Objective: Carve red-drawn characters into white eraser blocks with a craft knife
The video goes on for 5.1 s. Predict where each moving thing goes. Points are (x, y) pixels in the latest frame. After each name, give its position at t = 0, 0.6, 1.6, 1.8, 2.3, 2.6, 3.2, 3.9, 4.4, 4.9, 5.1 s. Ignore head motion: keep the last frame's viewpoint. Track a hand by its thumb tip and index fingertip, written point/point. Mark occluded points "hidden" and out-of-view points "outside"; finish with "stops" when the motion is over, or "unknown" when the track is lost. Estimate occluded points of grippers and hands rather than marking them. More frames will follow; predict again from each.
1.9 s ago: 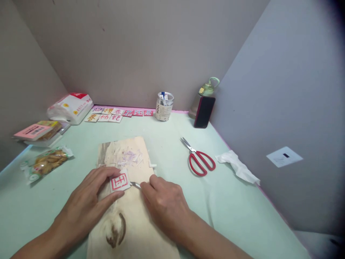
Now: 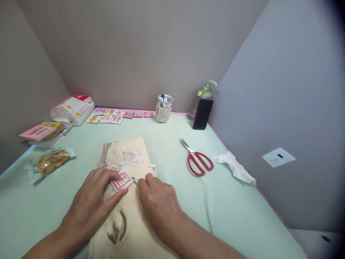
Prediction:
white eraser block with red character: (122, 181) (119, 180) (119, 180) (119, 180) (119, 181) (119, 181) (128, 194) (123, 190) (123, 186) stops
silver craft knife: (136, 181) (134, 184) (135, 185) (135, 185) (135, 184) (135, 182) (140, 188) (141, 197) (146, 180) (138, 188) (139, 187)
left hand: (125, 187)/(119, 179) (117, 188)/(120, 176) (118, 190)/(119, 176) (118, 190)/(120, 176) (117, 191)/(118, 176) (119, 191)/(118, 179) (130, 200)/(121, 194) (125, 198)/(114, 193) (122, 194)/(112, 186) stops
right hand: (148, 187)/(141, 193) (148, 189)/(141, 196) (149, 188)/(141, 193) (148, 188)/(140, 192) (150, 188)/(142, 195) (151, 186)/(143, 192) (132, 200)/(142, 197) (140, 212)/(153, 214) (150, 185)/(143, 185) (147, 192)/(142, 194) (149, 192)/(143, 193)

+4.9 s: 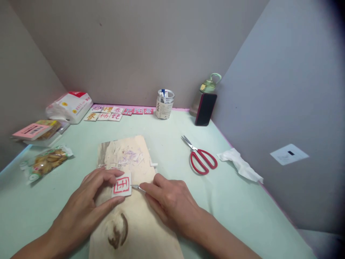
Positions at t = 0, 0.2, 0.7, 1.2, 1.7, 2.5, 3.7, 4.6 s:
silver craft knife: (140, 189) (140, 187) (139, 187) (140, 186) (139, 185) (138, 183) (141, 173) (146, 178)
left hand: (122, 195)/(114, 186) (121, 194)/(114, 186) (123, 194)/(116, 184) (122, 193)/(116, 184) (122, 195)/(115, 186) (123, 194)/(114, 188) (124, 197)/(114, 192) (119, 198)/(124, 180)
right hand: (149, 192)/(144, 194) (151, 192)/(144, 193) (151, 194)/(145, 195) (151, 193)/(147, 196) (153, 193)/(146, 195) (154, 192)/(146, 194) (157, 182)/(148, 182) (152, 182)/(143, 179)

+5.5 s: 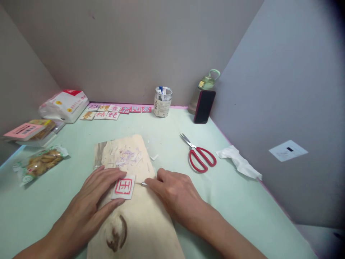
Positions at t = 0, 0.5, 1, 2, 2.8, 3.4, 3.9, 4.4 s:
silver craft knife: (143, 184) (144, 193) (143, 186) (138, 187) (139, 184) (139, 181) stops
right hand: (157, 188)/(151, 190) (155, 195)/(152, 199) (151, 191)/(145, 191) (153, 197)/(146, 199) (156, 198)/(147, 197) (158, 195)/(147, 193) (155, 191)/(147, 191) (154, 185)/(149, 188)

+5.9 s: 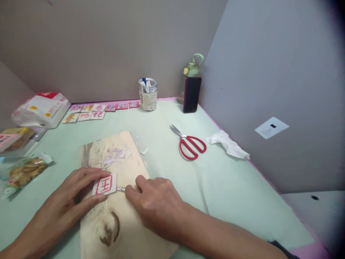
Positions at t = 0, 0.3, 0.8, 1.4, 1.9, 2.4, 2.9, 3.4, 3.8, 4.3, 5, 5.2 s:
silver craft knife: (123, 189) (123, 189) (123, 189) (127, 192) (131, 185) (129, 186) (129, 187) (128, 189) (130, 184) (129, 187) stops
left hand: (102, 193)/(105, 176) (101, 193)/(106, 176) (99, 192)/(106, 177) (105, 195)/(112, 177) (107, 195)/(113, 177) (100, 196)/(112, 176) (102, 192)/(114, 178) stops
right hand: (139, 193)/(135, 199) (135, 190)/(130, 189) (134, 188)/(132, 192) (144, 193)/(141, 197) (148, 183)/(136, 185) (141, 183)/(135, 185) (140, 184)/(136, 188) (141, 186)/(136, 190) (142, 182)/(136, 186) (140, 184)/(137, 189) stops

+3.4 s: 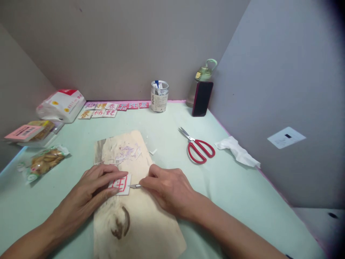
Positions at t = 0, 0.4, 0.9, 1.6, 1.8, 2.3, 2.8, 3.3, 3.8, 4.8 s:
silver craft knife: (137, 186) (140, 181) (138, 185) (138, 186) (138, 187) (137, 188) (137, 190) (137, 191) (125, 227) (143, 178)
left hand: (113, 186)/(123, 173) (114, 185)/(125, 175) (115, 182)/(125, 174) (114, 182)/(126, 174) (114, 182)/(125, 174) (115, 182)/(125, 175) (114, 182)/(125, 175) (118, 183)/(126, 176) (116, 182)/(125, 176) (121, 190)/(120, 190)
right hand: (150, 185)/(144, 188) (151, 181)/(145, 184) (149, 183)/(146, 187) (148, 184)/(145, 189) (149, 185)/(146, 190) (150, 186)/(147, 192) (150, 187)/(148, 194) (151, 187)/(148, 194) (134, 220)/(138, 225) (142, 181)/(142, 183)

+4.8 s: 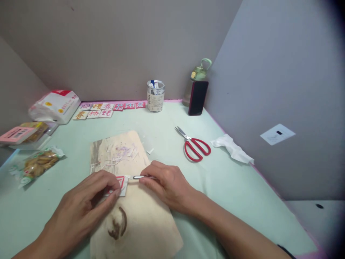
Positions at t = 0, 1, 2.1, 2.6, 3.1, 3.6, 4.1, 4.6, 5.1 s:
white eraser block with red character: (120, 185) (128, 193) (136, 176) (131, 187) (128, 182) (113, 174) (99, 166) (108, 164) (114, 163)
silver craft knife: (140, 177) (135, 175) (154, 158) (141, 173) (141, 166) (140, 170) stops
left hand: (118, 190)/(117, 190) (118, 200)/(125, 199) unknown
right hand: (139, 180)/(139, 182) (127, 185)/(127, 182) (132, 183)/(131, 162) (119, 197)/(124, 172) (127, 178)/(129, 167) (125, 187)/(130, 171) (128, 187)/(129, 173) stops

